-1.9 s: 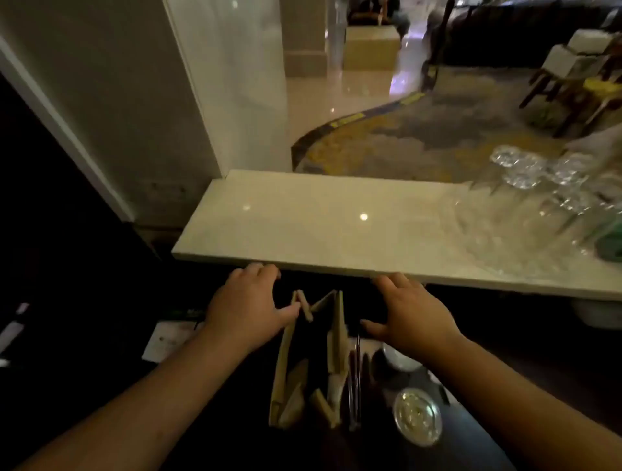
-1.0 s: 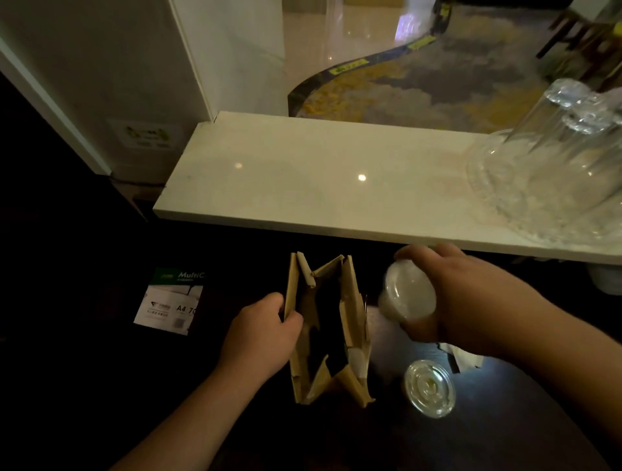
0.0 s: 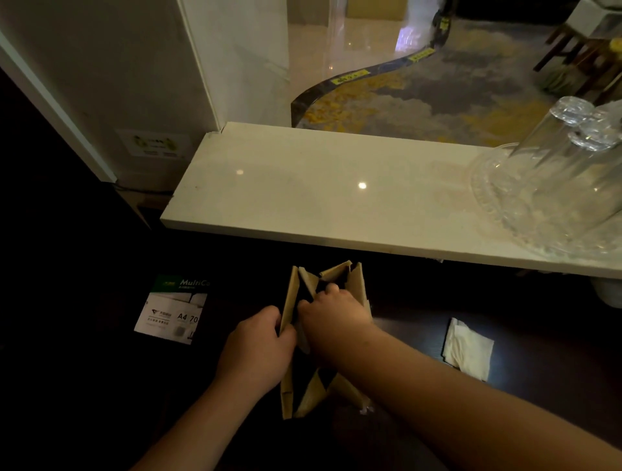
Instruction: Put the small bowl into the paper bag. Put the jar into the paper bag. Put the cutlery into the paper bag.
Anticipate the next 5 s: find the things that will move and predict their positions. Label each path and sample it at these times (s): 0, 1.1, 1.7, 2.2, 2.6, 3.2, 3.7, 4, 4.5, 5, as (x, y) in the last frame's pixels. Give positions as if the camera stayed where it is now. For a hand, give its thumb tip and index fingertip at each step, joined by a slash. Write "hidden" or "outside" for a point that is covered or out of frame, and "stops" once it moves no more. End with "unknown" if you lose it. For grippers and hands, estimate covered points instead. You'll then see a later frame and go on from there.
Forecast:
brown paper bag: (321, 359) (337, 353) (323, 373) (336, 350) (326, 335) (329, 353) (325, 350) (325, 347) (322, 342) (334, 350)
small white lidded bowl: (303, 335) (317, 323) stops
clear lidded jar with yellowish contents: hidden (427, 403) (317, 331) (316, 347) (314, 356) (313, 368) stops
plastic-wrapped cutlery: (388, 393) (388, 393) (388, 393) (378, 365) (374, 352) (370, 341) (411, 314) (359, 327) hidden hidden
white tissue: (468, 350) (468, 350) (468, 350) (468, 350) (468, 350) (468, 350) (468, 350) (468, 350) (468, 350) (482, 341)
left hand: (291, 320)/(281, 338) (307, 335)/(298, 351) (297, 334)/(288, 351) (301, 340)/(283, 359) (292, 336)/(284, 354) (298, 341)/(290, 359) (298, 338)/(288, 353) (296, 333)/(285, 351) (284, 334)/(272, 351) (303, 343)/(294, 357)
right hand: (307, 331)/(309, 309) (426, 431)/(427, 365) (325, 375)/(309, 288) (312, 374)/(309, 342) (308, 353)/(308, 347) (368, 366)/(367, 362) (418, 333)/(421, 319) (405, 362)/(374, 361) (304, 357)/(294, 343) (452, 354)/(452, 340)

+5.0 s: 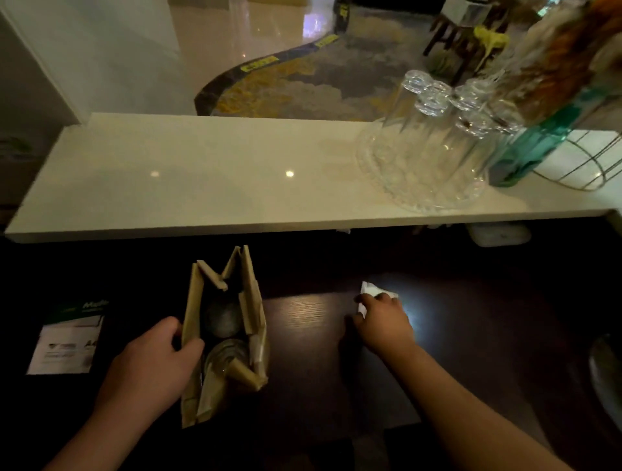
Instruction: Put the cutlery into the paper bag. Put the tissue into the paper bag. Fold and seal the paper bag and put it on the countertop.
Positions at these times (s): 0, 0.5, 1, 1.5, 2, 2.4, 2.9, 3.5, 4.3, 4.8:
brown paper bag: (225, 335) (225, 333) (220, 319) (219, 343) (240, 329) (239, 335) (246, 336) (240, 337) (241, 275) (252, 131)
white tissue: (377, 296) (351, 268) (195, 330) (225, 332) (225, 332) (225, 332) hidden hidden hidden hidden
left hand: (200, 336)/(191, 353) (198, 332)/(188, 350) (185, 332)/(177, 352) (200, 371)/(191, 379) (192, 298)/(198, 286) (197, 305)/(212, 287) (195, 362)/(204, 331) (227, 329)/(211, 315) (176, 244)/(171, 255) (184, 58)/(169, 69)
right hand: (358, 314)/(359, 301) (343, 309)/(348, 290) (231, 360)/(231, 343) (211, 303)/(204, 266) (304, 305)/(311, 301) (267, 292)/(267, 281) (266, 303)/(258, 299) (267, 322)/(277, 316) (303, 238)/(312, 249) (328, 59)/(331, 70)

